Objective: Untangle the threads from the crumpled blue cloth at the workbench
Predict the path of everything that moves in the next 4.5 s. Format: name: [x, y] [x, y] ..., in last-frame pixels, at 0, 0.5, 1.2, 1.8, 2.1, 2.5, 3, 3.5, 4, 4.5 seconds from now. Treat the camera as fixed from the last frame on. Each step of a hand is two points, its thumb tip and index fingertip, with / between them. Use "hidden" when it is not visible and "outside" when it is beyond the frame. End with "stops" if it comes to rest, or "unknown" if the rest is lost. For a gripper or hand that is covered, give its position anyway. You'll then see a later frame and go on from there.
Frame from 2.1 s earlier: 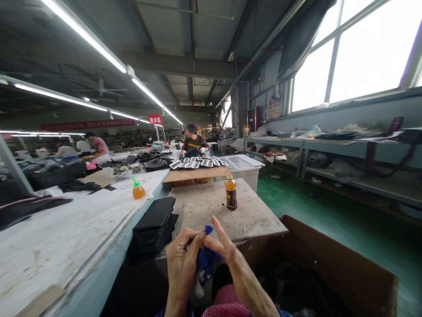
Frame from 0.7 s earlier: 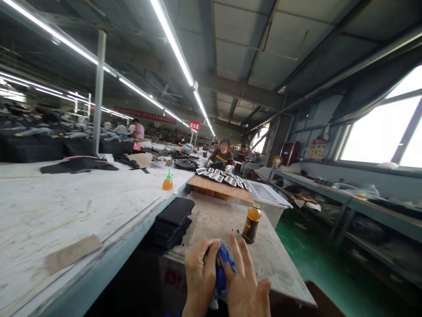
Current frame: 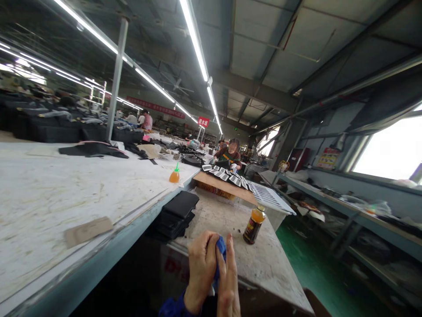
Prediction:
crumpled blue and white cloth: [220, 260] [217, 252] [218, 256] [216, 263] [200, 251] [216, 262] [217, 279] [233, 280] [222, 278] [220, 279]
left hand: [216, 234]/[218, 246] [211, 234]/[213, 246] [224, 236]/[225, 228] [212, 230]/[210, 243] [198, 222]/[198, 232] [224, 240]/[226, 242] [223, 238]/[221, 250] [239, 244]/[239, 246] [226, 240]/[223, 254] [223, 244]/[222, 257]
right hand: [230, 280]/[224, 243] [245, 270]/[232, 242] [272, 267]/[241, 237] [229, 281]/[224, 242] [271, 269]/[234, 235] [276, 273]/[247, 238] [262, 294]/[246, 242] unknown

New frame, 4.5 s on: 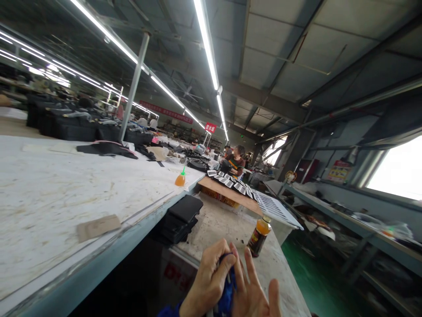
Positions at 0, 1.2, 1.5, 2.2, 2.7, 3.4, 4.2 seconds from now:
crumpled blue and white cloth: [228, 289] [217, 274] [242, 292] [239, 282] [253, 287] [236, 282] [244, 290]
left hand: [231, 252]/[229, 266] [222, 234]/[221, 241] [248, 262]/[249, 262] [245, 254]/[241, 264] [256, 265]/[258, 254] [239, 246]/[236, 250] [246, 254]/[242, 260]
right hand: [275, 274]/[245, 249] [283, 273]/[259, 249] [310, 287]/[274, 249] [298, 302]/[256, 253] [296, 284]/[250, 257] [274, 285]/[235, 257] unknown

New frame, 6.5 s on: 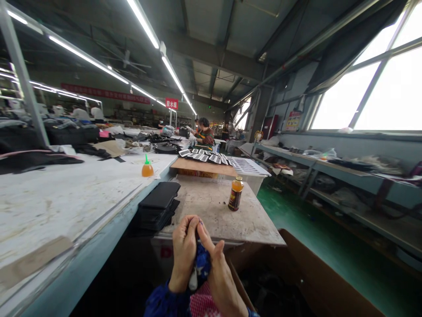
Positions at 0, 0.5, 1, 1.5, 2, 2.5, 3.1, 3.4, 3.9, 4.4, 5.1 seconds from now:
crumpled blue and white cloth: [201, 262] [192, 246] [190, 254] [208, 252] [205, 255] [188, 247] [204, 259] [205, 258] [208, 262] [208, 270] [206, 252]
left hand: [197, 216]/[200, 224] [179, 214]/[180, 227] [178, 213]/[179, 233] [215, 231]/[218, 228] [204, 222]/[201, 229] [186, 214]/[182, 221] [212, 223]/[208, 228] [206, 221]/[204, 235] [207, 222]/[204, 239] [206, 224]/[207, 240] [204, 224]/[207, 228]
right hand: [222, 238]/[197, 227] [231, 225]/[203, 229] [248, 224]/[244, 253] [250, 238]/[214, 258] [236, 243]/[204, 244] [230, 259]/[213, 234] [212, 258]/[207, 259] [207, 258]/[204, 260] [223, 253]/[204, 263] [242, 240]/[207, 263] [236, 245]/[201, 252]

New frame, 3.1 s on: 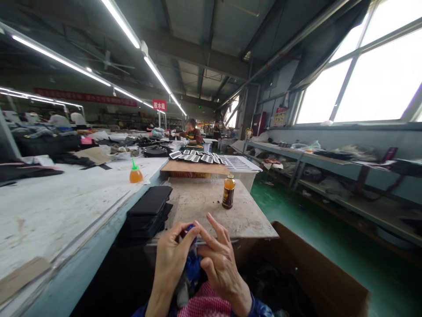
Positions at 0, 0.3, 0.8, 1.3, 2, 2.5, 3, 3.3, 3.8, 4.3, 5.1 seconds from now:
crumpled blue and white cloth: [191, 264] [193, 263] [195, 267] [194, 276] [193, 257] [192, 259] [170, 257] [188, 260] [199, 257] [197, 259] [203, 266]
left hand: [198, 226]/[196, 231] [193, 224]/[191, 239] [194, 226]/[191, 244] [191, 227]/[194, 244] [191, 228]/[194, 231] [186, 224]/[187, 232] [164, 220]/[165, 223] [190, 229]/[192, 226] [191, 227]/[196, 227] [192, 224]/[194, 226] [205, 228]/[208, 230]
right hand: [199, 262]/[196, 263] [194, 263]/[193, 265] [208, 256]/[192, 268] [229, 240]/[194, 268] [222, 246]/[188, 257] [207, 253]/[181, 251] [232, 242]/[195, 242] [232, 250]/[206, 218] [228, 254]/[208, 221] [239, 233]/[209, 217] [217, 243]/[210, 226]

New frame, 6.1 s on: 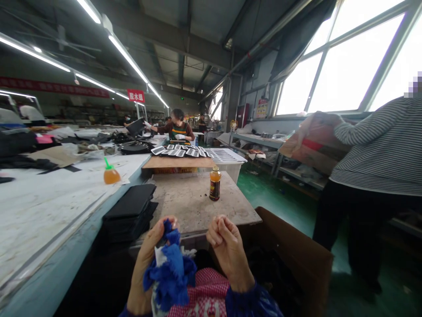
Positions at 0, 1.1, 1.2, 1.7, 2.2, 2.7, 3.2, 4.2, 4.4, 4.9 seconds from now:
crumpled blue and white cloth: [171, 271] [192, 263] [207, 255] [217, 248] [201, 258] [198, 253] [205, 258] [193, 259] [194, 259] [202, 245]
left hand: [168, 221]/[170, 219] [189, 231]/[189, 224] [195, 239]/[198, 229] [158, 232]/[173, 218] [187, 233]/[195, 216] [189, 232]/[194, 213] [159, 221]/[185, 211] unknown
right hand: [220, 219]/[217, 224] [177, 254]/[179, 247] [200, 233]/[202, 243] [226, 227]/[217, 224] [189, 238]/[194, 240] [197, 234]/[199, 246] [216, 218]/[210, 227] [202, 248]/[196, 231] [197, 245]/[194, 232] [207, 226]/[202, 219]

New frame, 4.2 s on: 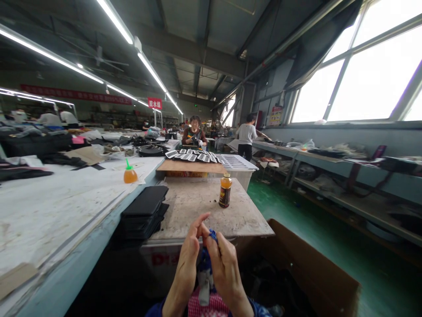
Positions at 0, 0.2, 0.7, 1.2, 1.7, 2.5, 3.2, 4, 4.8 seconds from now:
crumpled blue and white cloth: [206, 264] [207, 265] [217, 251] [220, 248] [243, 265] [189, 273] [209, 237] [171, 239] [194, 248]
right hand: [215, 254]/[211, 236] [210, 251]/[208, 237] [222, 232]/[217, 225] [218, 233]/[217, 241] [244, 225]/[242, 246] [182, 265]/[174, 262] [209, 228]/[206, 226] [294, 221]/[256, 212] [192, 241]/[198, 219]

